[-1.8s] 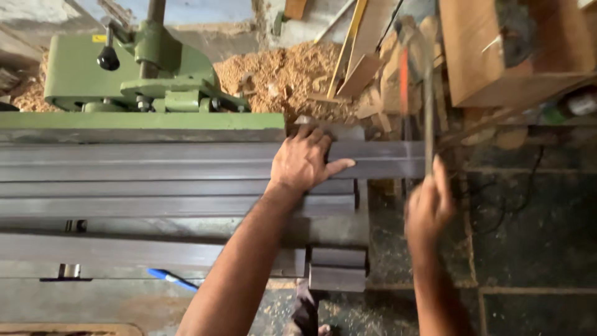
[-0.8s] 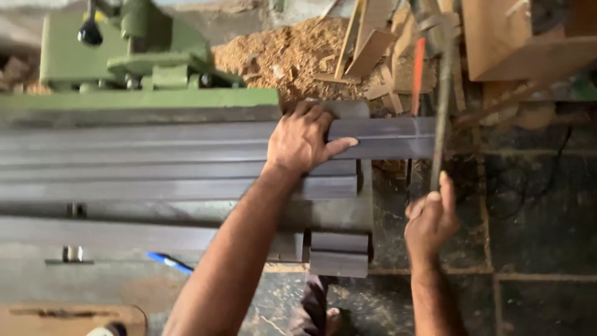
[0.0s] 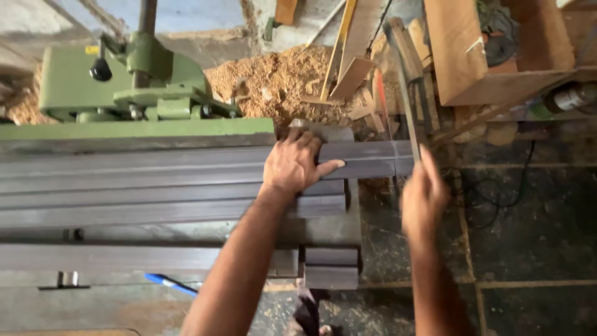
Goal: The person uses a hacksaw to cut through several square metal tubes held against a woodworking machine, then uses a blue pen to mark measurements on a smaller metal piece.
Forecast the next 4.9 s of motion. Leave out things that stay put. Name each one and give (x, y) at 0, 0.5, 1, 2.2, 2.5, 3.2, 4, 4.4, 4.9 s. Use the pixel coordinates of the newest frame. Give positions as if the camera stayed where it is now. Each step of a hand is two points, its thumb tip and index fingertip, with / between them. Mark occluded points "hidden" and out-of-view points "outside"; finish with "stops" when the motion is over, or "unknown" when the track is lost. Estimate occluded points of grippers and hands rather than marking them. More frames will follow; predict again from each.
hacksaw with orange blade: (403, 126) (400, 109) (398, 113) (413, 171) (412, 180) (411, 127) (412, 127) (414, 138) (413, 134)
long gray metal tube: (210, 167) (199, 171) (196, 168) (202, 170) (204, 168) (207, 172) (202, 163) (207, 164) (220, 169)
right hand: (419, 168)/(421, 149) (420, 155)/(418, 141) (415, 151)/(412, 136) (433, 215)/(437, 198) (428, 236)/(432, 216) (427, 179)/(426, 161) (422, 190)/(424, 174) (423, 205)/(422, 188) (419, 210)/(421, 193)

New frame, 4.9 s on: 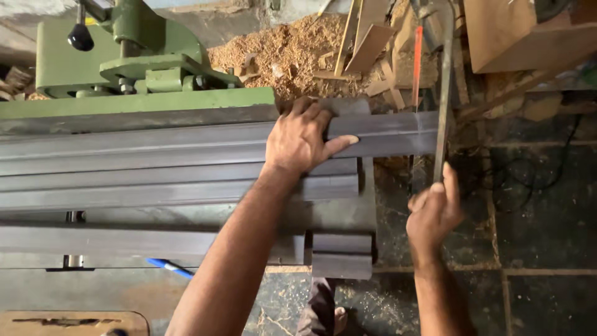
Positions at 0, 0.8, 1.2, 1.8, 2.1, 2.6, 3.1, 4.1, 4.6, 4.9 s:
hacksaw with orange blade: (436, 103) (436, 95) (431, 93) (449, 159) (432, 118) (444, 153) (429, 109) (425, 128) (414, 152) (421, 109)
long gray metal tube: (219, 146) (222, 142) (218, 142) (205, 139) (196, 146) (194, 143) (191, 141) (202, 142) (190, 140) (203, 138)
left hand: (356, 138)/(329, 114) (356, 138)/(328, 112) (355, 138)/(330, 112) (357, 132)/(331, 105) (357, 135)/(331, 108) (354, 133)/(328, 108) (357, 135)/(329, 113) (362, 132)/(337, 102) (365, 125)/(339, 95) (371, 114)/(348, 81)
right hand: (439, 188)/(443, 169) (435, 182)/(439, 162) (432, 174)/(439, 153) (471, 204)/(465, 177) (457, 187)/(455, 165) (465, 204)/(464, 180) (447, 165)/(448, 148) (433, 199)/(440, 178) (426, 217)/(434, 196) (422, 156)/(424, 139)

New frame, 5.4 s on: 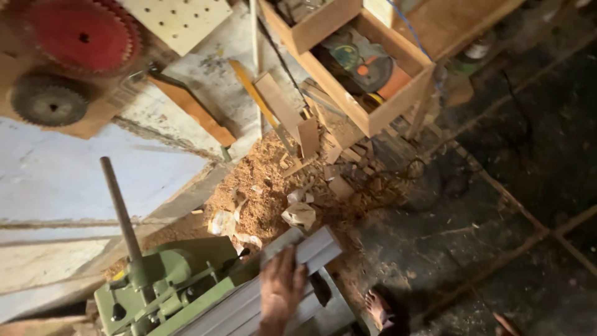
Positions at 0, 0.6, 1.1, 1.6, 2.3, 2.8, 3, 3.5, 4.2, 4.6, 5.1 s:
hacksaw with orange blade: (483, 308) (421, 293) (439, 286) (443, 289) (432, 267) (414, 243) (401, 229) (423, 225) (389, 244) (440, 250) (458, 297)
long gray metal tube: (243, 303) outside outside outside outside outside outside outside outside stops
long gray metal tube: (303, 313) (303, 313) (303, 313) (303, 313) (303, 313) (303, 313) (303, 313) (303, 313) outside outside outside
left hand: (303, 264)/(288, 242) (296, 268)/(293, 264) (323, 282)/(319, 271) (349, 293)/(342, 262) outside outside (340, 304)/(316, 281) (327, 276)/(319, 265) outside outside/(313, 334) (336, 330)/(323, 319)
right hand: (488, 283)/(489, 276) (443, 285)/(448, 283) (453, 292)/(452, 284) (457, 295)/(464, 292) (444, 263)/(452, 275) (472, 285)/(477, 297) (454, 289)/(463, 303) (465, 266)/(470, 275) (440, 278)/(446, 288) (486, 287)/(495, 294) outside

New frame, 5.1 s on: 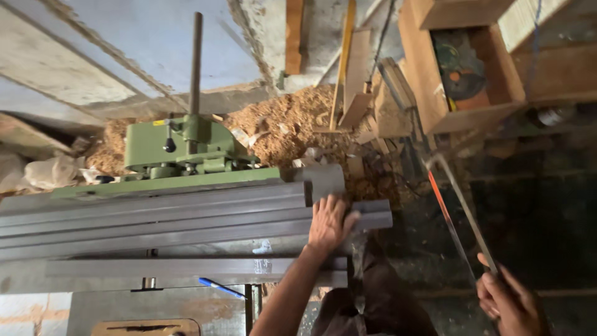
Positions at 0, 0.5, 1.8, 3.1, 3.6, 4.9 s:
hacksaw with orange blade: (464, 224) (406, 235) (393, 238) (389, 238) (383, 230) (390, 245)
long gray metal tube: (196, 232) (205, 225) (219, 223) (219, 222) (217, 220) (218, 217)
left hand: (357, 215)/(346, 206) (365, 204)/(342, 193) (373, 211)/(341, 189) (371, 206)/(343, 187) (370, 206)/(342, 186) (326, 229)/(318, 189)
right hand: (489, 278)/(480, 260) (425, 295)/(428, 269) (408, 294)/(415, 274) (400, 298)/(407, 276) (395, 288)/(399, 269) (402, 297)/(407, 278)

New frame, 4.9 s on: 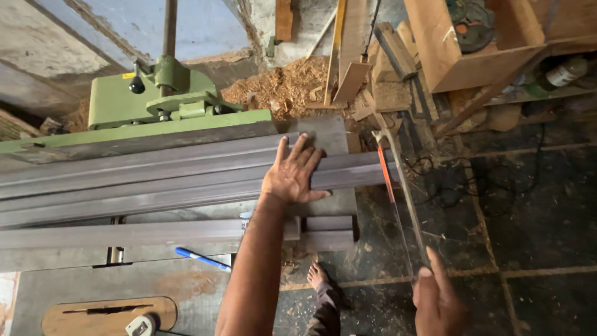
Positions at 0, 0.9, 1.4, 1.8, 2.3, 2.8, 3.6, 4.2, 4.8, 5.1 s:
hacksaw with orange blade: (405, 207) (391, 157) (388, 134) (399, 180) (407, 214) (410, 210) (397, 175) (402, 178) (402, 176) (392, 150)
right hand: (424, 267)/(427, 246) (407, 211)/(411, 192) (402, 185)/(405, 167) (420, 243)/(422, 226) (418, 260)/(418, 245) (431, 276)/(433, 259) (412, 232)/(419, 214) (419, 244)/(419, 225) (419, 233)/(419, 217) (406, 206)/(411, 187)

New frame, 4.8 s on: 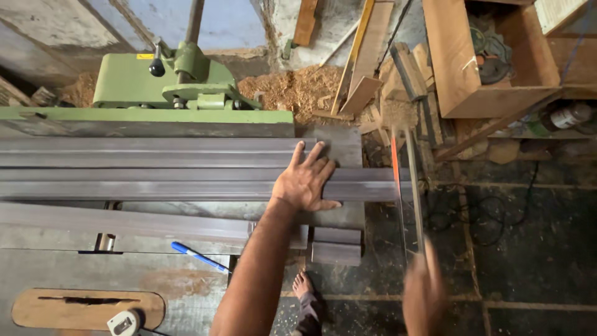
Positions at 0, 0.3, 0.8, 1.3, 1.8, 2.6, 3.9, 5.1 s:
hacksaw with orange blade: (410, 196) (406, 169) (404, 135) (405, 152) (411, 212) (408, 145) (409, 203) (413, 224)
right hand: (421, 255)/(422, 239) (414, 227)/(420, 209) (413, 188)/(417, 172) (412, 203)/(417, 186) (417, 255)/(419, 238) (416, 200)/(419, 184) (420, 266)/(423, 248) (418, 260)/(423, 242)

